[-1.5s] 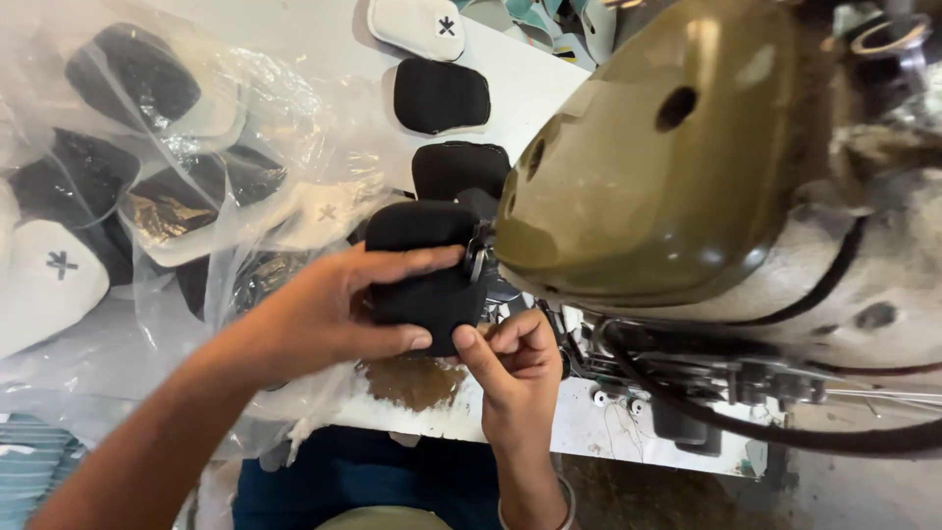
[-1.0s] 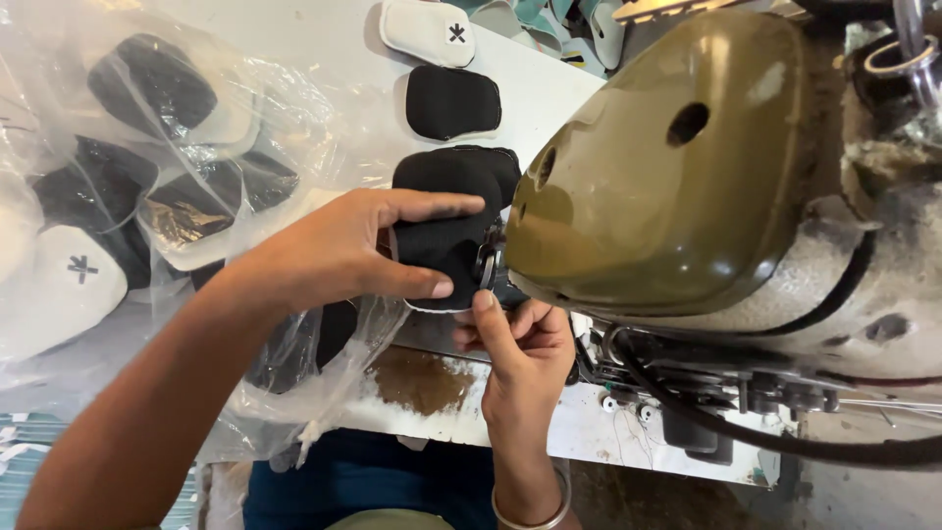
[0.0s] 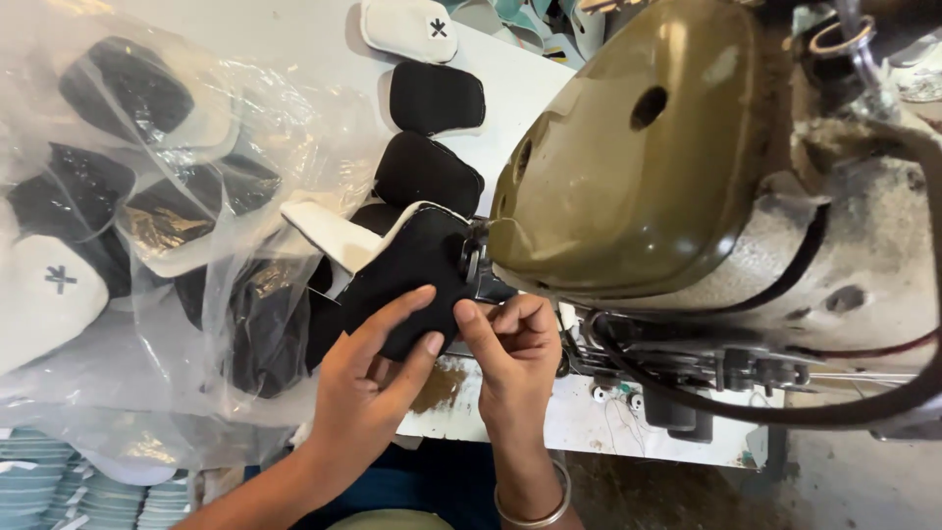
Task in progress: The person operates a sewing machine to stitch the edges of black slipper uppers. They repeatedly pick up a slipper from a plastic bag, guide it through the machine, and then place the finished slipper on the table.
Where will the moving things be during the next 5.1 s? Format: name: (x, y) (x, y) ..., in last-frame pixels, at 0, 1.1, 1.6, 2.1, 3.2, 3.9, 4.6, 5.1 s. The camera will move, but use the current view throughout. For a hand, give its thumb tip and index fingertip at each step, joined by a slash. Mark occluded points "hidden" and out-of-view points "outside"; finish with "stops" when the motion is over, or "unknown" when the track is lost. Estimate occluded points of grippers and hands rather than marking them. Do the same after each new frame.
black and white slipper upper: (408, 280) (444, 212) stops
black and white slipper upper: (280, 331) (227, 351) (350, 446) outside (390, 496) (417, 334) (399, 269) (407, 209)
left hand: (435, 347)/(428, 298) (294, 360)/(263, 307) (348, 469)/(345, 418) (385, 513)/(409, 457) outside/(426, 464) (464, 387)/(439, 296) (410, 341)/(428, 246) (413, 287)/(450, 180)
right hand: (468, 314)/(502, 325) (778, 437)/(810, 436) (405, 485)/(395, 437) (453, 473)/(430, 465) (446, 496)/(461, 459) (482, 296)/(504, 309) (447, 335)/(477, 339) (455, 286)/(488, 313)

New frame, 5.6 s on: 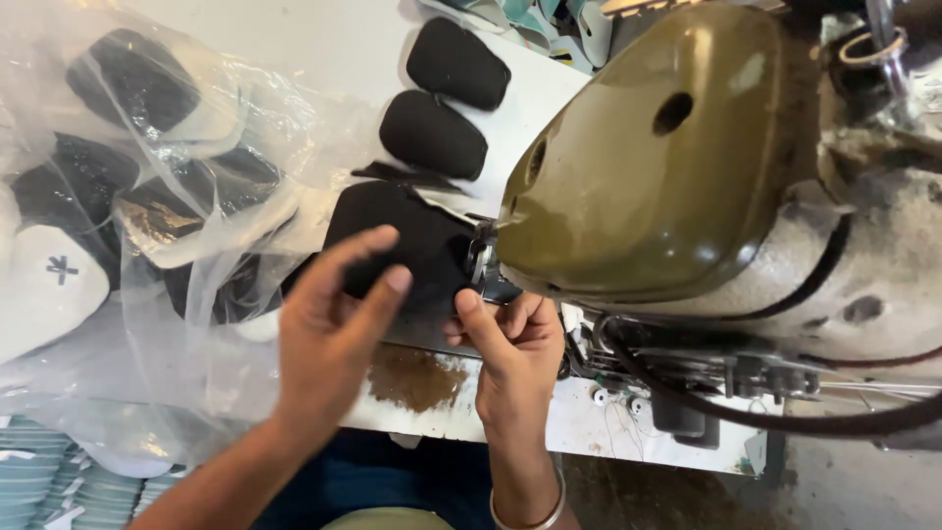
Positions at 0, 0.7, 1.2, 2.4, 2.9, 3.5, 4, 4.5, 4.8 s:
black and white slipper upper: (400, 262) (417, 277) (429, 220) (432, 230) stops
black and white slipper upper: (258, 287) (258, 287) (258, 287) (308, 356) (453, 463) (426, 484) (401, 482) (411, 479) (426, 401)
left hand: (404, 287)/(393, 240) (443, 346)/(437, 296) (442, 285)/(452, 234) (286, 385)/(268, 352) outside/(401, 487) outside/(405, 493) (369, 518)/(389, 456) outside/(444, 496) (463, 487)/(463, 416)
right hand: (474, 300)/(513, 324) (471, 321)/(508, 335) (825, 413)/(863, 441) (392, 503)/(389, 477) (490, 467)/(521, 429) (462, 507)/(433, 462) outside/(419, 521) (470, 474)/(469, 456) (486, 376)/(481, 371)

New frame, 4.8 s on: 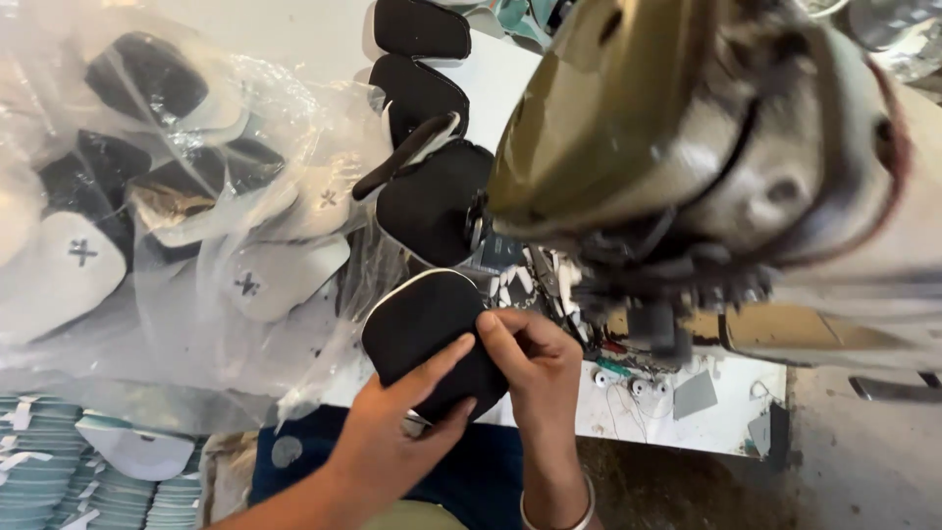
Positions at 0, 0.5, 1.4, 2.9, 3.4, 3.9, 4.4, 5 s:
black and white slipper upper: (434, 346) (418, 255) (426, 195) (412, 244) (427, 209) (442, 176) stops
black and white slipper upper: (290, 278) (290, 278) (290, 278) (290, 278) (287, 272) (284, 265) (281, 258) (409, 416)
left hand: (471, 415)/(469, 345) (430, 313)/(443, 237) (408, 241)/(447, 180) (442, 308)/(433, 263) (416, 275)/(420, 237) (425, 277)/(418, 240) (288, 300)/(242, 241) (344, 409)/(356, 383)
right hand: (489, 322)/(484, 320) (463, 281)/(496, 280) (465, 253)/(500, 279) (474, 277)/(510, 297) (815, 372)/(873, 401) (800, 393)/(821, 413) (460, 390)/(469, 375) (398, 474)/(461, 377)

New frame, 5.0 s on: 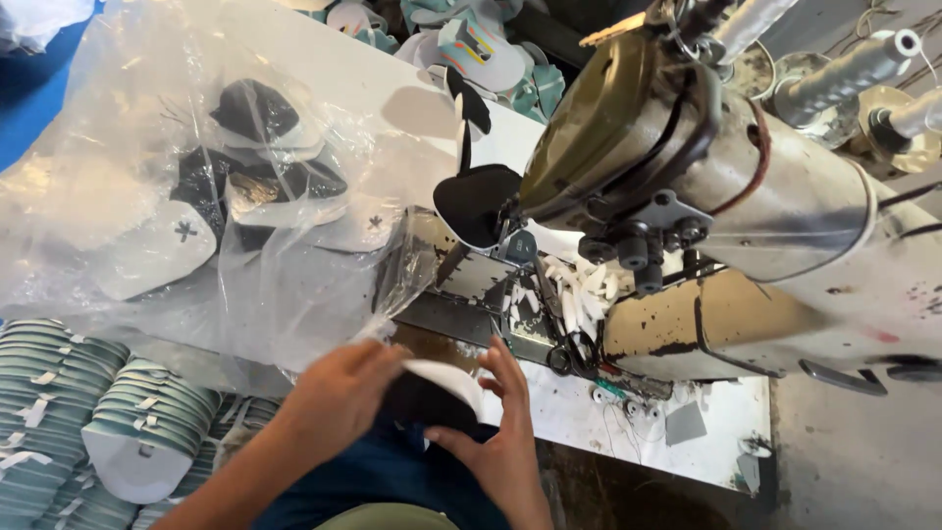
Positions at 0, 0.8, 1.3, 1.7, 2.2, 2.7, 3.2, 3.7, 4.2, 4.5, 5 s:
black and white slipper upper: (434, 397) (425, 391) (436, 398) (452, 376) (468, 267) (456, 244) (464, 203) (438, 217) (433, 239) (444, 250) (455, 233)
left hand: (386, 379)/(399, 356) (422, 393)/(427, 354) (430, 421)/(448, 385) (456, 424)/(475, 364) (485, 311)/(478, 244) (455, 283)/(475, 226) (461, 236)/(489, 187) (467, 257)/(448, 207) (434, 270)/(429, 235) (456, 302)/(456, 274) (477, 283)/(474, 247)
right hand: (432, 427)/(488, 350) (462, 431)/(452, 415) (469, 436)/(454, 435) (492, 385)/(489, 377) (504, 266)/(526, 269) (483, 292)/(511, 294) (488, 262)/(516, 276) (495, 259)/(522, 272) (501, 254)/(522, 277) (496, 264)/(522, 277) (494, 279)/(518, 287)

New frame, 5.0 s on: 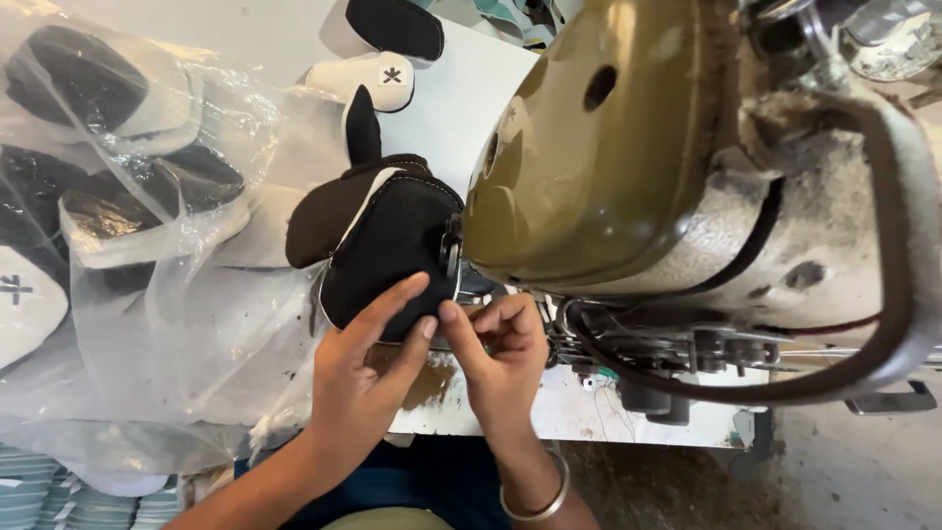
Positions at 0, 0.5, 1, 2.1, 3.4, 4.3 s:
black and white slipper upper: (391, 258) (417, 264) (423, 203) stops
black and white slipper upper: (258, 228) (258, 228) (256, 247) (379, 456) (390, 438) (374, 457)
left hand: (427, 331)/(418, 282) (405, 288)/(411, 238) (247, 314)/(253, 259) (375, 516)/(389, 466) (390, 512)/(395, 453) outside/(383, 493)
right hand: (453, 315)/(486, 325) (761, 396)/(803, 408) (809, 421)/(818, 412) (437, 514)/(419, 484) (421, 521)/(409, 529) outside/(418, 501)

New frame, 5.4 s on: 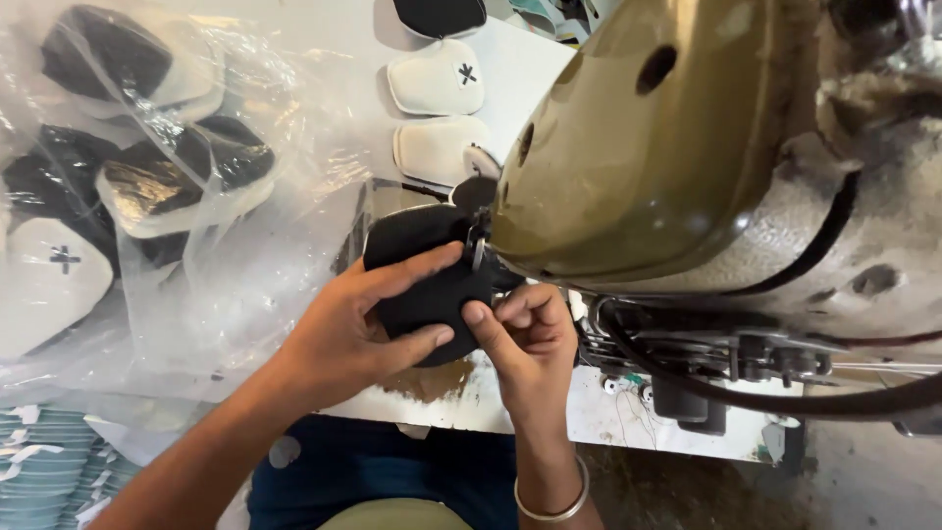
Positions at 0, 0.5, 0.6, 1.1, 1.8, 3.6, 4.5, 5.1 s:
black and white slipper upper: (427, 283) (433, 249) (435, 238) (403, 249) (419, 290) (479, 182) stops
clear plastic bag of slipper uppers: (162, 199) (162, 199) (162, 199) (162, 199) (162, 199) (101, 228) (112, 205) (97, 254)
black and white slipper upper: hidden hidden hidden hidden hidden hidden (217, 278) (262, 253)
left hand: (443, 345)/(451, 255) (419, 301)/(463, 215) (418, 289)/(463, 205) (430, 313)/(419, 242) (427, 365)/(420, 326) outside outside (170, 503)/(134, 490)
right hand: (475, 316)/(508, 317) (467, 305)/(501, 321) (468, 299)/(504, 319) (473, 294)/(510, 315) (471, 316)/(510, 336) (507, 393)/(521, 371) (216, 372)/(255, 299) (283, 279)/(307, 282)

